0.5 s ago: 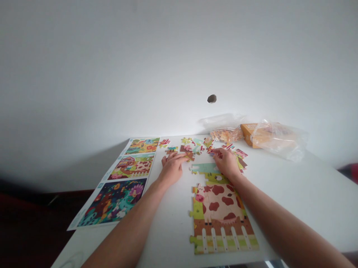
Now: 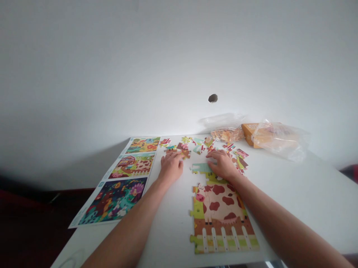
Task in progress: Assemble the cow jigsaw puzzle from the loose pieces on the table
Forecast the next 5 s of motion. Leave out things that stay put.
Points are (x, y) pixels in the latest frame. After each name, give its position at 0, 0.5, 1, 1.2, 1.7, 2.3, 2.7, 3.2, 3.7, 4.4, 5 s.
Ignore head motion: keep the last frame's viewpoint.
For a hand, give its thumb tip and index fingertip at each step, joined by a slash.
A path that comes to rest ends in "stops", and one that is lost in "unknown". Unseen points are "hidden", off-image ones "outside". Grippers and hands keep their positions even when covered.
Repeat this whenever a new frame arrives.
light green puzzle piece: (187, 140) (187, 140) (188, 139) (189, 139) (196, 160) (201, 163) (203, 165) (201, 174) stops
left hand: (180, 162)/(185, 157) (184, 153)/(184, 147) (188, 141)/(184, 137) (187, 141)/(186, 137) (186, 153)/(188, 155) (196, 165)/(196, 159) (198, 167)/(196, 167) (196, 168)/(195, 169) (193, 169)/(192, 173) (197, 179)/(199, 171) (197, 181)/(200, 175)
right hand: (210, 161)/(207, 158) (208, 159)/(204, 157) (207, 159)/(204, 158) (207, 159)/(204, 158) (207, 155)/(203, 153) (204, 159)/(201, 157) (203, 159)/(203, 158) (200, 168)/(197, 166) (198, 169)/(195, 167) (205, 167)/(200, 165) (206, 169)/(202, 166)

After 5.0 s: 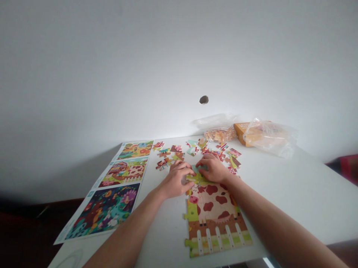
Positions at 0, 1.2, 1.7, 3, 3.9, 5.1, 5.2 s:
left hand: (193, 183)/(195, 177) (191, 179)/(194, 179) (192, 182)/(193, 180) (190, 179)/(192, 170) (192, 182)/(195, 173) (175, 164)/(182, 161) (171, 163)/(174, 156)
right hand: (201, 170)/(197, 168) (196, 176)/(195, 172) (197, 176)/(194, 172) (202, 177)/(195, 174) (209, 160)/(207, 156) (212, 155)/(214, 151) (213, 155)/(214, 152)

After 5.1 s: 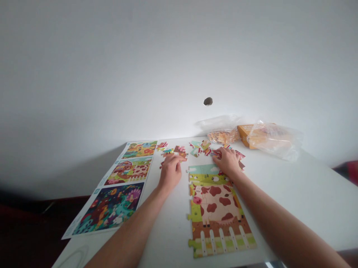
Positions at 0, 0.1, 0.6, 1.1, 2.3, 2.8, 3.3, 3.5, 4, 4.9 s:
red and purple puzzle piece: (217, 153) (217, 153) (217, 153) (218, 152) (219, 147) (196, 159) (194, 160) (194, 160) (191, 159) (183, 156)
left hand: (179, 164)/(185, 162) (175, 164)/(178, 156) (176, 164)/(176, 156) (179, 164)/(175, 161) (189, 164)/(189, 163) (192, 162)/(192, 154) (186, 163)/(192, 163) (186, 164)/(193, 161) (189, 161)/(189, 154) (182, 161)/(182, 153)
right hand: (215, 156)/(217, 153) (216, 156)/(217, 153) (216, 153)/(218, 153) (216, 153)/(217, 153) (226, 150)/(224, 145) (203, 160)/(201, 154) (215, 154)/(211, 153) (217, 157)/(211, 153) (212, 159)/(207, 153) (205, 166)/(200, 163)

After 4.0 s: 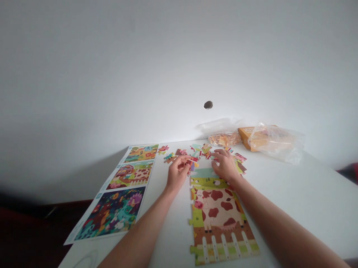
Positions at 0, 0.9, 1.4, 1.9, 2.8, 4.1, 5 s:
red and purple puzzle piece: (192, 162) (185, 159) (191, 162) stops
pink and maroon puzzle piece: (240, 158) (240, 158) (237, 157) (217, 153) (199, 163) (202, 159) (202, 159)
left hand: (191, 164)/(190, 158) (183, 164)/(183, 156) (188, 169)/(193, 164) (192, 166)/(194, 158) (193, 165)/(195, 160) (194, 172)/(194, 166) (196, 174)/(199, 170)
right hand: (214, 162)/(208, 156) (206, 169)/(201, 167) (235, 158)/(236, 155) (213, 159)/(216, 144) (204, 168)/(200, 157) (217, 159)/(220, 155) (212, 164)/(212, 161)

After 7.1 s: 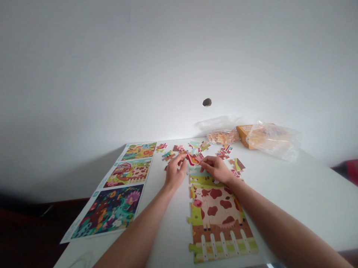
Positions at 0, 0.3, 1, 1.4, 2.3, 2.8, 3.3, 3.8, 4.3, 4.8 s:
orange puzzle piece with red stripe: (194, 159) (189, 171) (195, 168) (214, 153) stops
green and brown puzzle piece: (239, 165) (239, 165) (239, 165) (239, 165) (236, 164) (231, 163) (204, 166) (198, 165) (199, 160) (198, 159)
left hand: (186, 161)/(189, 157) (182, 165)/(190, 164) (190, 162)/(195, 160) (198, 175)/(202, 169) (198, 177)/(202, 173) (199, 176)/(202, 173) (202, 177)/(199, 155) (199, 174)/(199, 155) (192, 165)/(193, 155) (192, 163)/(192, 155)
right hand: (201, 164)/(201, 168) (202, 167)/(200, 168) (200, 170)/(199, 171) (216, 154)/(214, 158) (228, 164)/(238, 161) (226, 163)/(237, 160) (204, 157)/(203, 165) (203, 158)/(206, 169) (200, 167)/(204, 172) (199, 166)/(205, 172)

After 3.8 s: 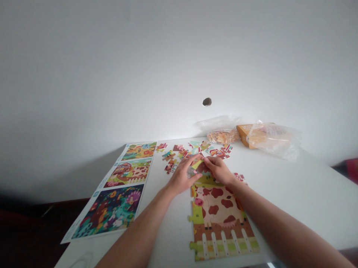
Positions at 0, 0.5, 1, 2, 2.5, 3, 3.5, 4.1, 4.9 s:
green and brown puzzle piece: (199, 165) (199, 159) (199, 159) (198, 158) (196, 160) (196, 161) (197, 159) (199, 160) (221, 151)
left hand: (200, 174)/(199, 155) (192, 165)/(193, 154) (192, 163)/(192, 155) (192, 163)/(191, 155) (194, 165)/(190, 157) (195, 165)/(191, 159) (191, 163)/(190, 157) (191, 162)/(192, 161) (179, 167)/(181, 159)
right hand: (203, 158)/(206, 169) (200, 167)/(204, 172) (199, 166)/(206, 172) (200, 164)/(205, 172) (199, 167)/(202, 177) (199, 168)/(204, 179) (201, 165)/(201, 170) (203, 161)/(209, 171) (226, 149)/(224, 155)

